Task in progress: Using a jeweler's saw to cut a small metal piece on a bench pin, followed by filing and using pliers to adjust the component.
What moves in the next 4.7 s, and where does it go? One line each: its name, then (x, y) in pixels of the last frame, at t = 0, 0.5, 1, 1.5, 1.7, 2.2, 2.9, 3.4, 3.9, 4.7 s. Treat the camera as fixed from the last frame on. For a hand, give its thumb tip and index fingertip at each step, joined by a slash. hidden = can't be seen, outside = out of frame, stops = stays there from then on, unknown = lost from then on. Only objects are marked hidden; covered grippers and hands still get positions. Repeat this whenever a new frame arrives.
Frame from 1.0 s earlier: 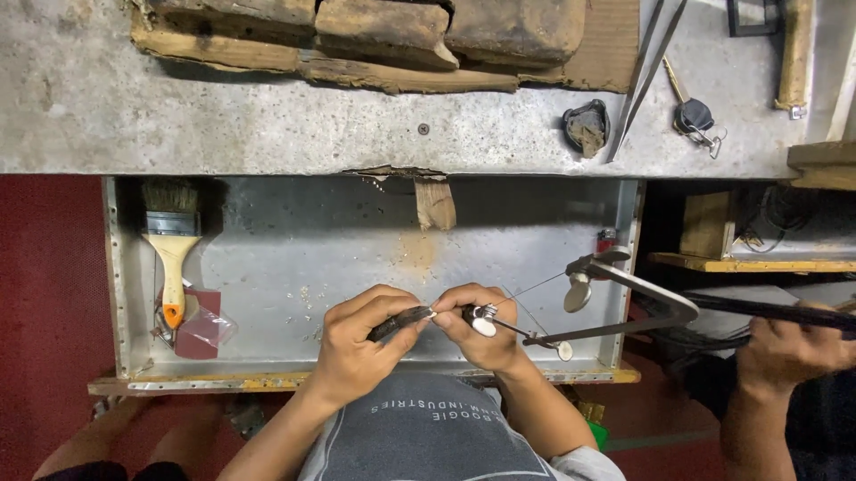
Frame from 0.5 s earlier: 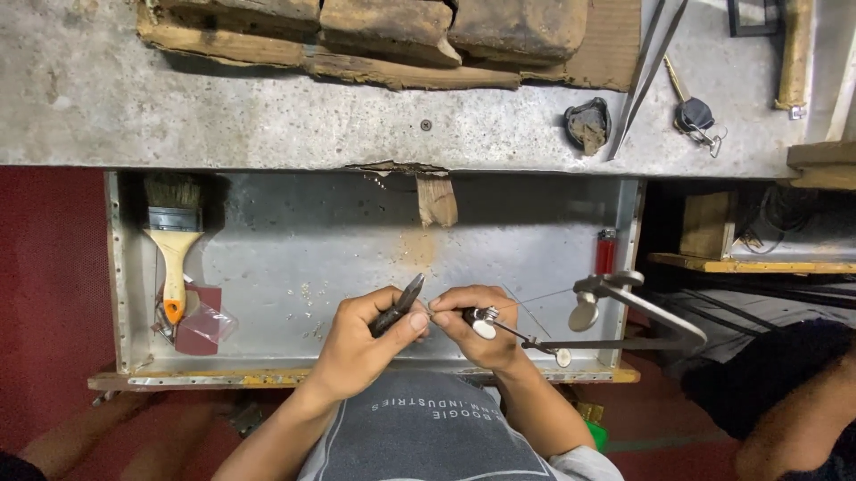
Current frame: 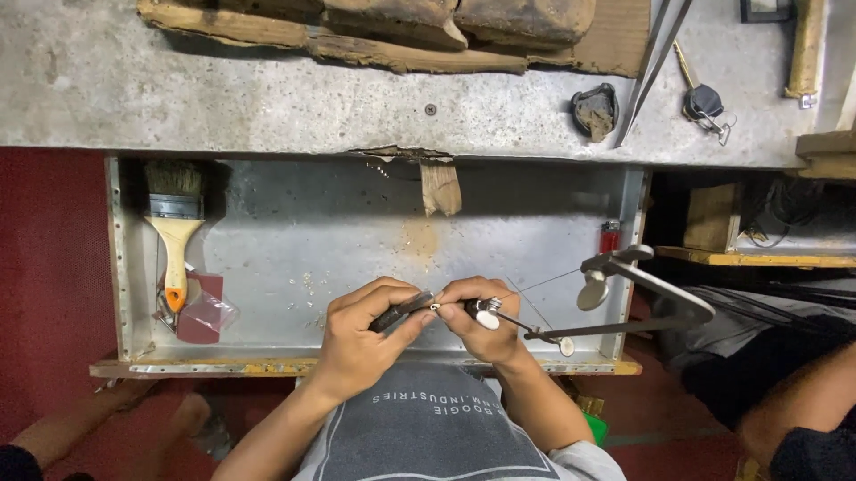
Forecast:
jeweler's saw: (609, 307) (645, 315) (652, 316) (562, 294) (564, 282) (562, 277) (556, 281) (556, 281) (558, 277) (498, 288)
small dark pliers: (400, 313) (276, 293) (288, 306) (282, 307) (290, 307) (329, 283) (388, 319) (366, 298) (317, 280) (392, 296)
tiny metal piece: (435, 307) (311, 281) hidden hidden hidden hidden hidden hidden hidden hidden
left hand: (432, 315)/(427, 299) (307, 289)/(304, 287) (300, 307)/(300, 301) (293, 310)/(294, 303) (302, 309)/(301, 305) (334, 290)/(333, 280) (396, 320)/(398, 311) (381, 301)/(383, 295) (336, 274)/(340, 273) (419, 302)/(424, 290)
right hand: (442, 306)/(439, 299) (540, 283)/(532, 281) (576, 298)/(564, 298) (577, 320)/(576, 314) (584, 319)/(589, 305) (550, 297)/(553, 294) (420, 311)/(417, 310) (485, 294)/(476, 287) (577, 318)/(590, 301) (443, 308)/(448, 298)

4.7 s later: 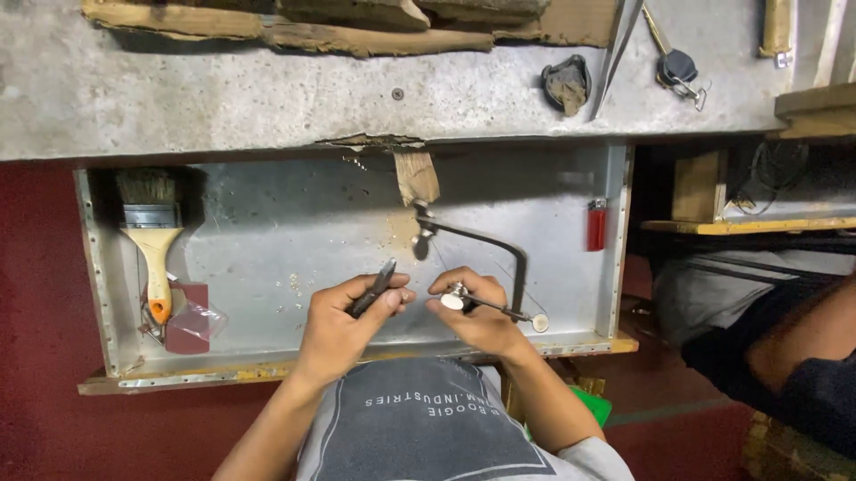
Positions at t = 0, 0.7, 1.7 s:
jeweler's saw: (481, 274) (513, 274) (561, 258)
small dark pliers: (373, 290) (386, 273) (395, 272)
tiny metal piece: hidden (418, 275) (425, 254)
left hand: (400, 294)/(406, 282) (397, 280)/(400, 255) (381, 295)/(407, 253)
right hand: (428, 299)/(431, 288) (416, 279)/(413, 266) (427, 258)/(426, 247)

